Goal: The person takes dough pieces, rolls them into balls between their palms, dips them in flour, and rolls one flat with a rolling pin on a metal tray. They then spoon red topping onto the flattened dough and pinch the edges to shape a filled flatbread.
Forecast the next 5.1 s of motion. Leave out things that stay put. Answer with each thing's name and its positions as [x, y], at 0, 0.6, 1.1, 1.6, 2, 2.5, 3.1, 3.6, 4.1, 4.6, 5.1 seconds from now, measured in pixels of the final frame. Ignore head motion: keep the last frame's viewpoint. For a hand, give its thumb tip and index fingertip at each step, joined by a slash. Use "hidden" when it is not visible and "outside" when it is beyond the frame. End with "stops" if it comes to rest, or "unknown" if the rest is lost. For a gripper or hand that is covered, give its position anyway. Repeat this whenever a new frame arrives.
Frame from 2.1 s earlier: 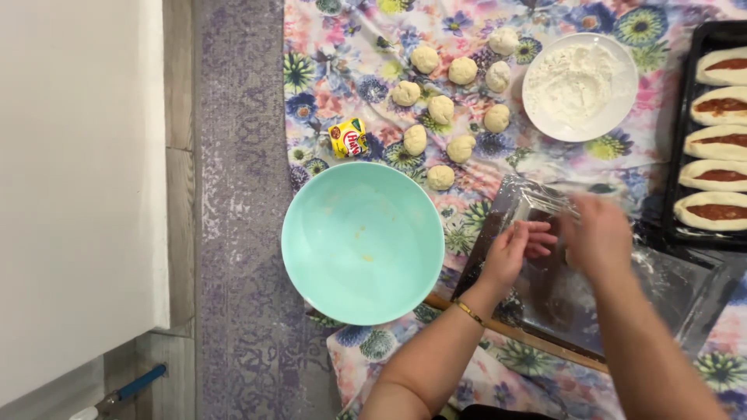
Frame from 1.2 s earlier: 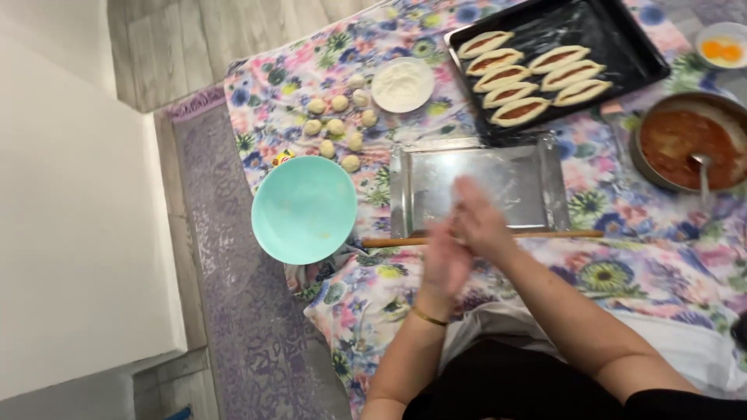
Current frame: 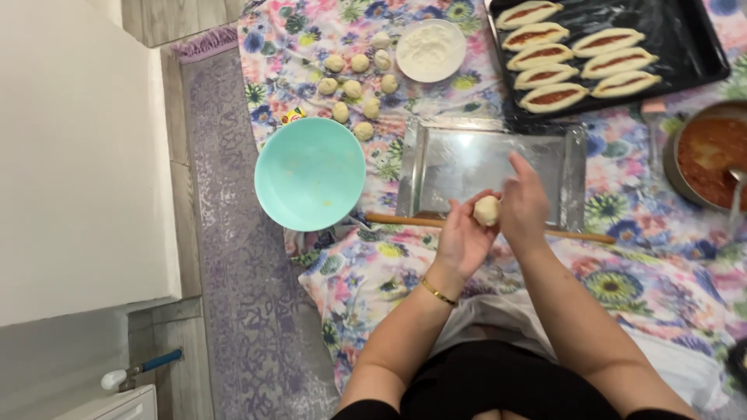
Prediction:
turquoise plastic bowl: [310, 174] [310, 174] [310, 174] [310, 174] [310, 174] [310, 174] [310, 174] [310, 174] [310, 174] [241, 245] [239, 267]
small dough ball: [487, 210] [448, 95] [439, 89] [438, 69] [436, 76] [432, 75] [359, 60] [365, 57] stops
left hand: [453, 200]/[488, 192] [417, 176]/[442, 172] [423, 177]/[451, 179] [429, 180]/[453, 182] [427, 177]/[453, 181] [425, 176]/[451, 180] [435, 180]/[459, 184] [438, 187]/[451, 186] [363, 222]/[385, 214] [292, 250]/[296, 235] [336, 214]/[344, 209]
right hand: [507, 185]/[509, 162] [443, 96]/[462, 81] [445, 89]/[441, 81] [443, 70]/[440, 63] [434, 84]/[438, 74] [434, 87]/[431, 69] [366, 53]/[357, 51] [478, 190]/[478, 185] [557, 239]/[563, 230] [568, 244]/[572, 230] [535, 227]/[536, 215]

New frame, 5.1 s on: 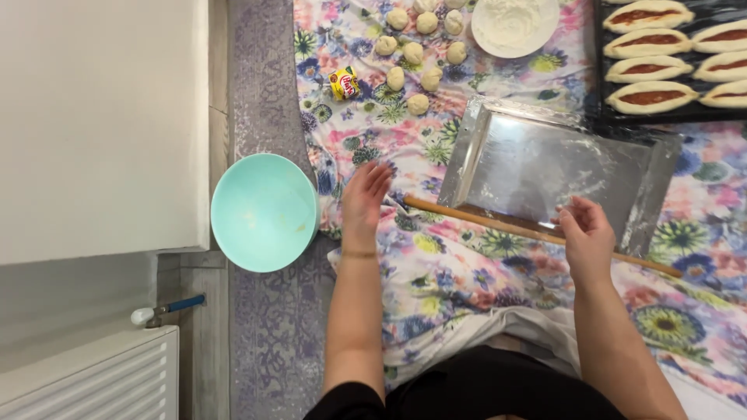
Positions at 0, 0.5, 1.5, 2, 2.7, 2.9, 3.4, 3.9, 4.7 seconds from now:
pale dough piece: [396, 78] [396, 78] [531, 220] [562, 235] [558, 245] [552, 245] [556, 243] [554, 249] [566, 229]
left hand: [363, 169]/[371, 165] [404, 92]/[394, 72] [532, 222]/[530, 200] [551, 233]/[543, 202] [541, 233]/[541, 223] [544, 224]/[540, 207] [544, 231]/[538, 212] [547, 240]/[548, 231] [540, 220]/[540, 204]
right hand: [566, 212]/[570, 199] [557, 220]/[564, 208] [551, 230]/[553, 208] [565, 233]/[567, 222] [568, 236]/[576, 222] [562, 235]/[565, 226] [571, 233]/[568, 227] [571, 237]/[566, 223] [568, 229]/[573, 216]

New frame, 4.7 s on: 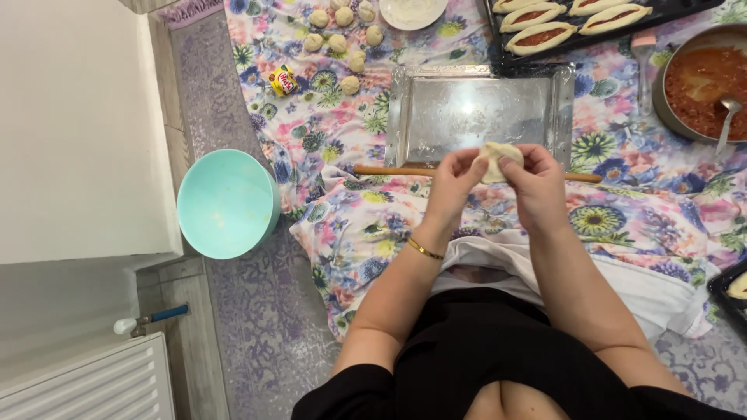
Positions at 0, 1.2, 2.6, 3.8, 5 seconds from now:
pale dough piece: [500, 162] [485, 94] [449, 35] [464, 51] [468, 34]
left hand: [478, 162]/[477, 149] [411, 130]/[412, 125] [414, 126]/[420, 125] [413, 129]/[423, 130] [412, 134]/[421, 135]
right hand: [503, 163]/[506, 152] [480, 81]/[483, 76] [438, 20]/[439, 22] [451, 28]/[453, 27] [463, 14]/[471, 2]

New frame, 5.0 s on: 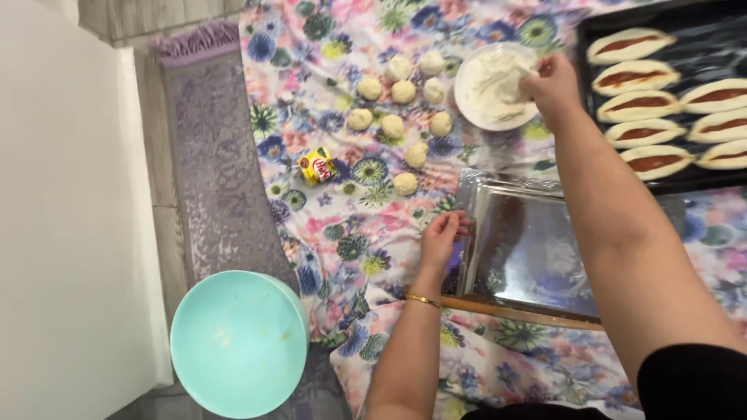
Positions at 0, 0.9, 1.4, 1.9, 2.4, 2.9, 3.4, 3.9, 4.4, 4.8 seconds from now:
wooden rolling pin: [566, 323] [552, 335] [568, 295] [596, 234] [585, 292] [578, 343] [581, 282] [589, 252] [581, 297] [562, 296]
pale dough piece: [516, 85] [528, 249] [531, 243] [531, 243] [534, 249] [538, 223] [545, 246] [545, 246] [543, 252] [553, 263]
left hand: [457, 215]/[466, 214] [479, 304]/[478, 300] [494, 282]/[493, 269] [527, 172]/[519, 143] [492, 278]/[500, 266] [492, 319]/[502, 307] [495, 265]/[504, 256] [517, 186]/[506, 157] [484, 279]/[490, 269] [485, 291]/[490, 279]
right hand: [524, 78]/[535, 65] [527, 297]/[540, 272] [590, 297]/[593, 284] [630, 202]/[675, 186] [567, 268]/[560, 252] [555, 246]/[551, 240] [592, 283]/[614, 261] [622, 224]/[661, 216] [557, 277]/[549, 254] [580, 280]/[575, 264]

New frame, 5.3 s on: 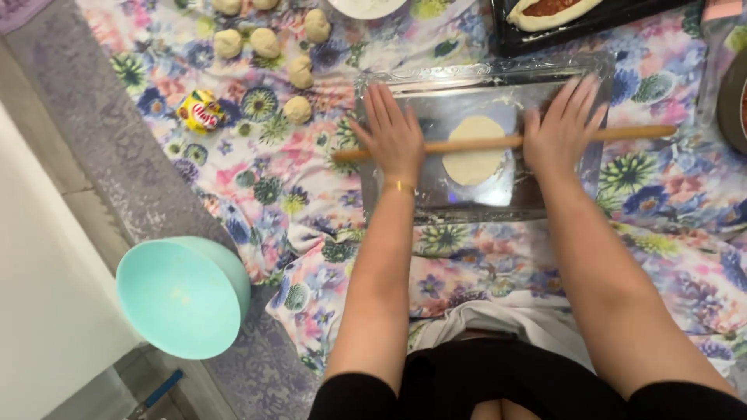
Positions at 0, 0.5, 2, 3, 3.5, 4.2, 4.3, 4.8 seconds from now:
wooden rolling pin: [504, 142] [502, 181] [504, 221] [502, 230] [504, 230] [496, 158] [496, 150] [501, 174]
pale dough piece: [475, 150] [475, 150] [509, 107] [423, 177] [454, 165] [456, 145] stops
left hand: [410, 108]/[380, 85] [426, 178]/[402, 144] [423, 238]/[429, 224] [431, 244]/[435, 235] [430, 243]/[435, 230] [408, 157]/[401, 132] [409, 137]/[394, 99] [414, 178]/[392, 140]
right hand: [530, 112]/[577, 79] [526, 191]/[560, 160] [484, 121]/[476, 115] [430, 153]/[429, 150] [469, 171]/[465, 163] [523, 154]/[554, 125] [523, 133]/[559, 99] [530, 174]/[572, 149]

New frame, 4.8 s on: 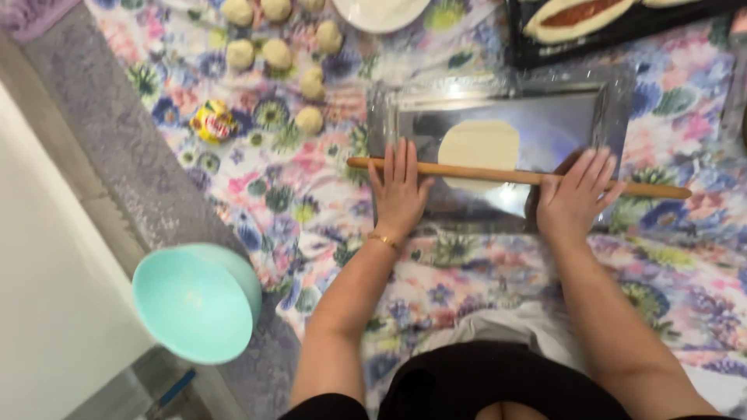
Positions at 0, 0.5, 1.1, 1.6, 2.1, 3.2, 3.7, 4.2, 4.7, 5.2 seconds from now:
wooden rolling pin: [518, 177] [502, 210] [516, 240] [527, 194] [529, 156] [525, 254] [521, 256] [525, 235] [537, 184] [535, 172]
pale dough piece: [479, 153] [467, 164] [494, 164] [479, 164] [479, 164] [470, 170] [467, 175] [480, 180] stops
left hand: [431, 182]/[410, 145] [411, 213]/[416, 200] [431, 250]/[433, 235] [439, 191]/[421, 159] [441, 102]/[412, 69] [436, 262]/[439, 250] [434, 264]/[438, 251] [432, 254]/[433, 242] [435, 187]/[424, 156] [425, 127]/[391, 100]
right hand: [547, 177]/[591, 152] [490, 179]/[480, 163] [477, 192]/[474, 182] [527, 197]/[566, 162] [556, 118]/[595, 88] [467, 151]/[473, 131] [513, 185]/[485, 188] [499, 216]/[488, 211] [542, 188]/[580, 159] [556, 135]/[611, 117]

